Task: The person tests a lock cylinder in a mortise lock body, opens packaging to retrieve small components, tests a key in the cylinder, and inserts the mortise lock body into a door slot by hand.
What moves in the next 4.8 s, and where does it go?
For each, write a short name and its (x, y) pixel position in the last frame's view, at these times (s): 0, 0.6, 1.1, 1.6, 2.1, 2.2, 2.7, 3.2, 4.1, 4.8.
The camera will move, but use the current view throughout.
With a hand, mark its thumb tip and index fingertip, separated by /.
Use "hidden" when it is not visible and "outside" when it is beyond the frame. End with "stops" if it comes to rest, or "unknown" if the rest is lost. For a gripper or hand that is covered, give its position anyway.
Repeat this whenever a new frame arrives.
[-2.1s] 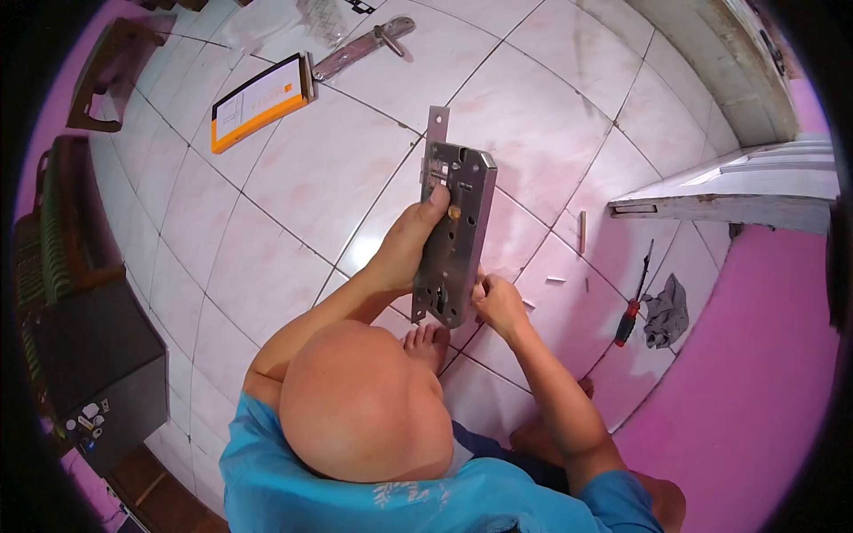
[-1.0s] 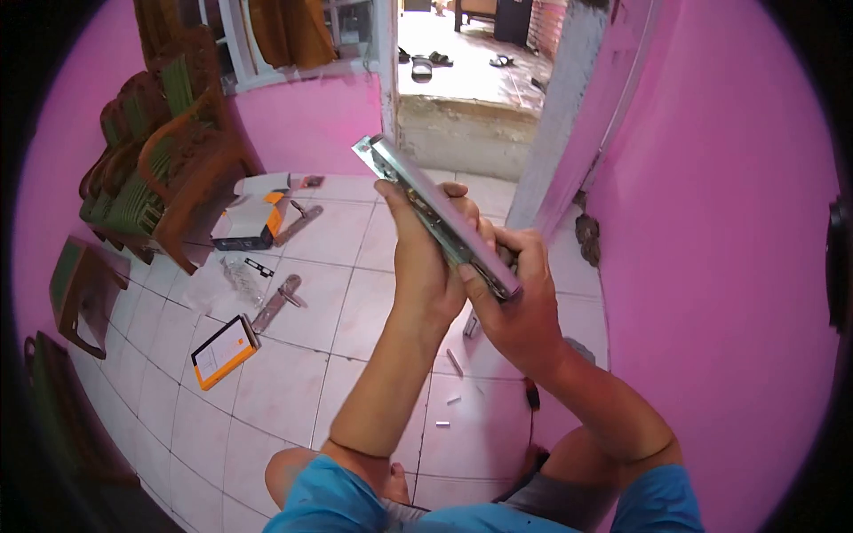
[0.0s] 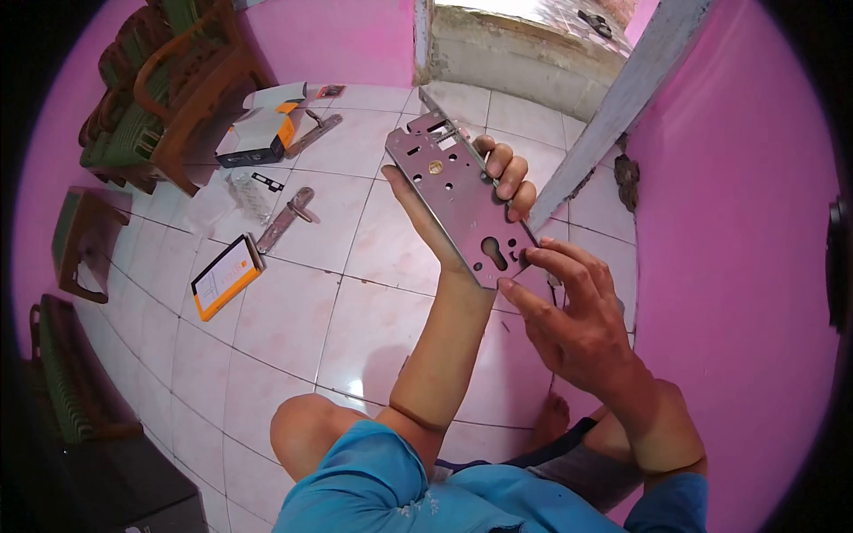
silver mortise lock body: (460, 200) (465, 196) (467, 195) (460, 199) (460, 200) (462, 200) (457, 201) (453, 202) (455, 201) (514, 175)
left hand: (382, 170)/(488, 143) (386, 174)/(491, 146) (394, 169)/(493, 144) (386, 170)/(494, 145) (383, 173)/(501, 145) (383, 175)/(501, 145) (380, 178)/(502, 144) (379, 178)/(500, 145) (387, 173)/(496, 145) (459, 143)/(499, 139)
right hand: (536, 312)/(509, 288) (529, 304)/(503, 280) (532, 305)/(509, 282) (527, 302)/(504, 277) (528, 293)/(509, 265) (529, 289)/(511, 263) (525, 288)/(506, 254) (519, 288)/(500, 253) (518, 288)/(502, 250) (547, 253)/(550, 223)

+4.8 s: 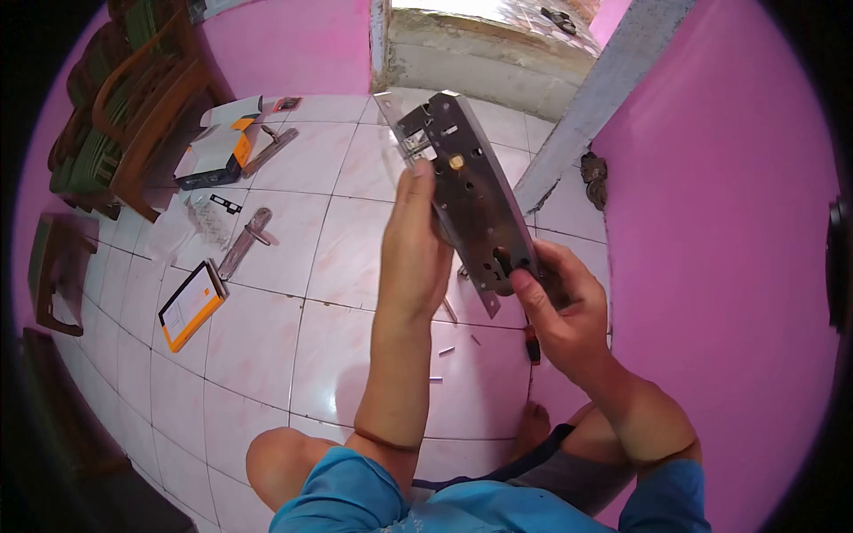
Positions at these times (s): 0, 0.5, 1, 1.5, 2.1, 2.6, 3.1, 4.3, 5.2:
left hand: (404, 163)/(452, 153) (411, 164)/(473, 131) (403, 164)/(458, 133) (396, 160)/(464, 131) (398, 166)/(469, 142) stops
right hand: (511, 281)/(514, 245) (525, 256)/(499, 239) (518, 261)/(495, 243) (524, 281)/(495, 246) (512, 281)/(489, 248) (505, 287)/(489, 250) stops

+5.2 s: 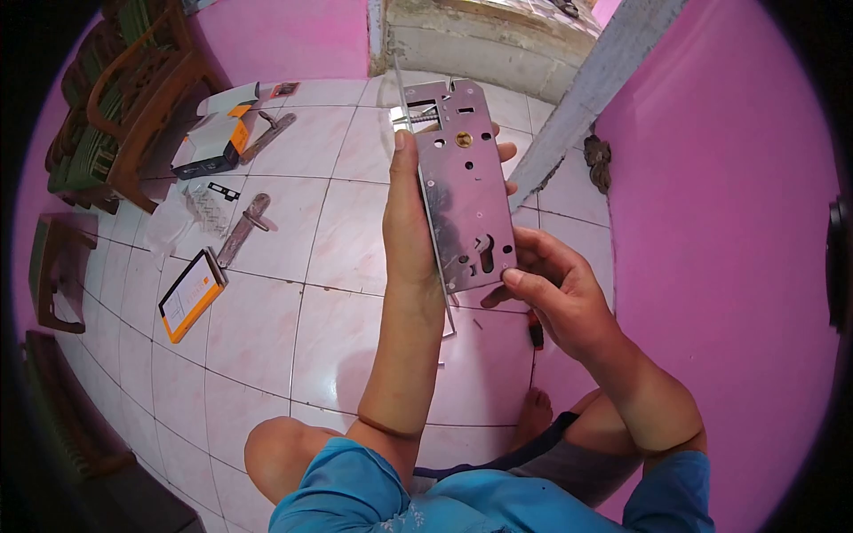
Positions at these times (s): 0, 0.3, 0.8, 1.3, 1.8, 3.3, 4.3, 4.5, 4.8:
silver mortise lock body: (462, 184) (458, 189) (380, 188) (330, 303) (336, 328) stops
left hand: (400, 132)/(468, 121) (395, 126)/(478, 123) (424, 30)/(490, 44) (291, 271)/(338, 260) (309, 308)/(338, 297) (313, 308)/(344, 302) (315, 307)/(340, 295) stops
right hand: (509, 270)/(490, 231) (507, 269)/(490, 228) (549, 271)/(521, 236) (501, 349)/(496, 339) (497, 401)/(521, 406) (489, 394)/(514, 402) (490, 396)/(515, 401) unknown

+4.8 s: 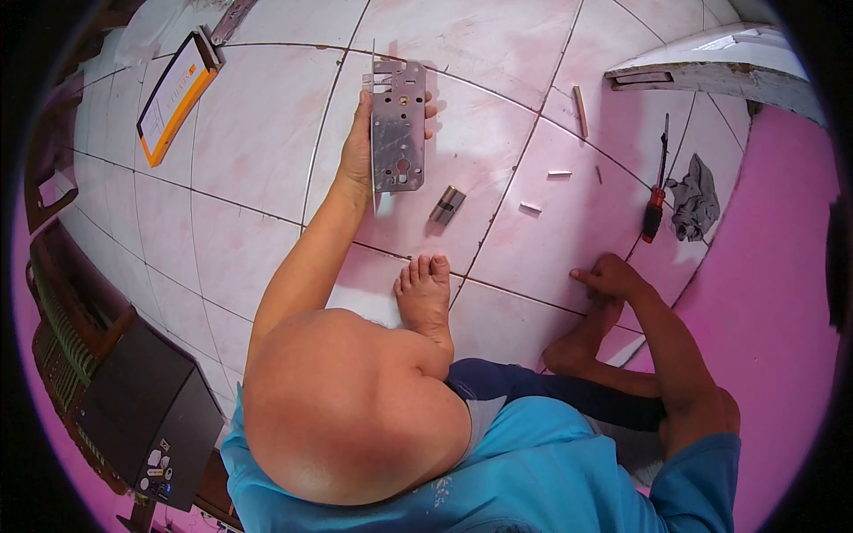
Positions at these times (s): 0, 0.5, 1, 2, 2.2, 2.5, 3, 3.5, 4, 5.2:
metal lock cylinder: (446, 205) (446, 205) (446, 205) (446, 205) (446, 205) (446, 205) (446, 205) (446, 205) (446, 205) (474, 181)
right hand: (574, 274)/(596, 292) (574, 274)/(596, 292) (574, 274)/(595, 291) (574, 273)/(595, 292) (573, 273)/(596, 292) (574, 273)/(596, 292) (574, 273)/(595, 292) (573, 274)/(595, 293) (541, 275)/(565, 288) (467, 195)/(479, 178)

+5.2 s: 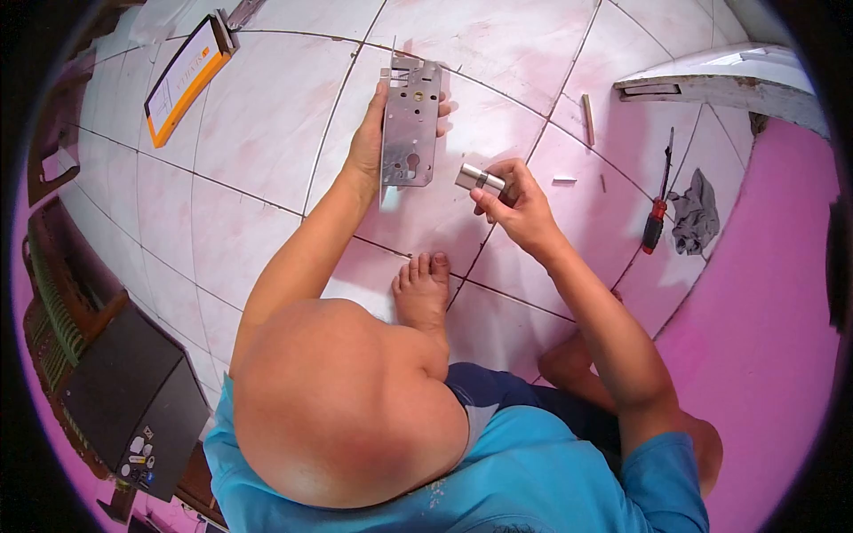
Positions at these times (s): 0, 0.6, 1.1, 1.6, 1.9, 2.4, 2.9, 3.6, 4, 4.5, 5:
silver mortise lock body: (411, 123) (410, 121) (409, 121) (370, 108) (378, 116) (400, 121) (410, 124) (443, 141) (450, 152) (464, 165) (461, 159)
metal lock cylinder: (480, 181) (482, 173) (492, 171) (397, 224) (405, 221) (507, 183) (522, 177) (514, 160) (520, 145) (520, 144) (510, 146)
left hand: (379, 77)/(432, 81) (378, 77)/(430, 77) (380, 77)/(432, 81) (329, 72)/(382, 62) (342, 77)/(394, 69) (365, 77)/(418, 77) (378, 80)/(431, 80) (406, 86)/(469, 93) (421, 106)/(476, 105) (438, 114)/(492, 111) (435, 106)/(488, 105)
right hand: (473, 193)/(486, 178) (491, 175)/(479, 172) (497, 173)/(490, 168) (400, 230)/(401, 219) (415, 222)/(417, 218) (483, 181)/(483, 185) (497, 171)/(495, 163) (511, 147)/(495, 139) (517, 135)/(505, 124) (526, 127)/(508, 113) (508, 131)/(497, 128)

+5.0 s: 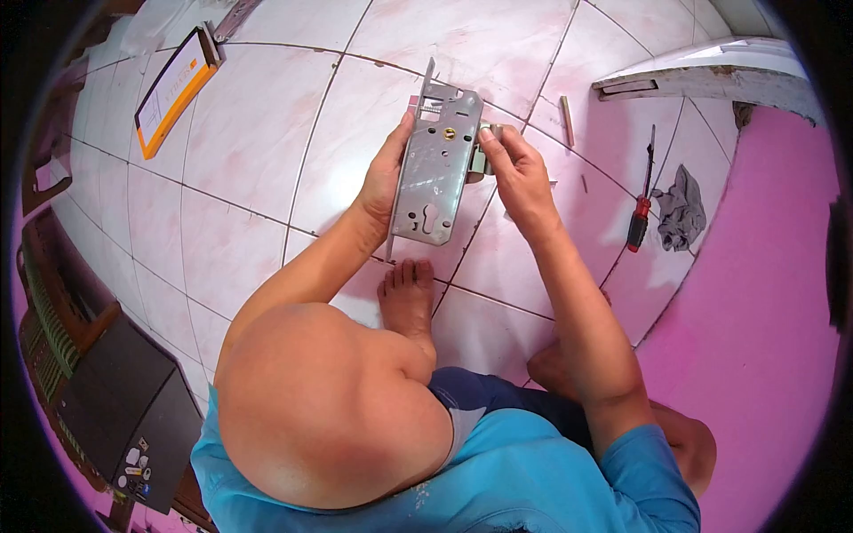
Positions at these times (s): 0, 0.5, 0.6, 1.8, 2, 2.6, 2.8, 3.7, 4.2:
metal lock cylinder: (485, 149) (491, 168) (492, 170) (494, 150) (486, 138) (483, 122) (485, 121) (488, 123) (491, 126)
right hand: (483, 135)/(473, 132) (493, 135)/(480, 141) (492, 138)/(481, 145) (521, 119)/(519, 105) (522, 130)/(519, 116) (484, 144)/(484, 131) (484, 142)/(483, 131) (491, 136)/(501, 124) (494, 136)/(505, 124)

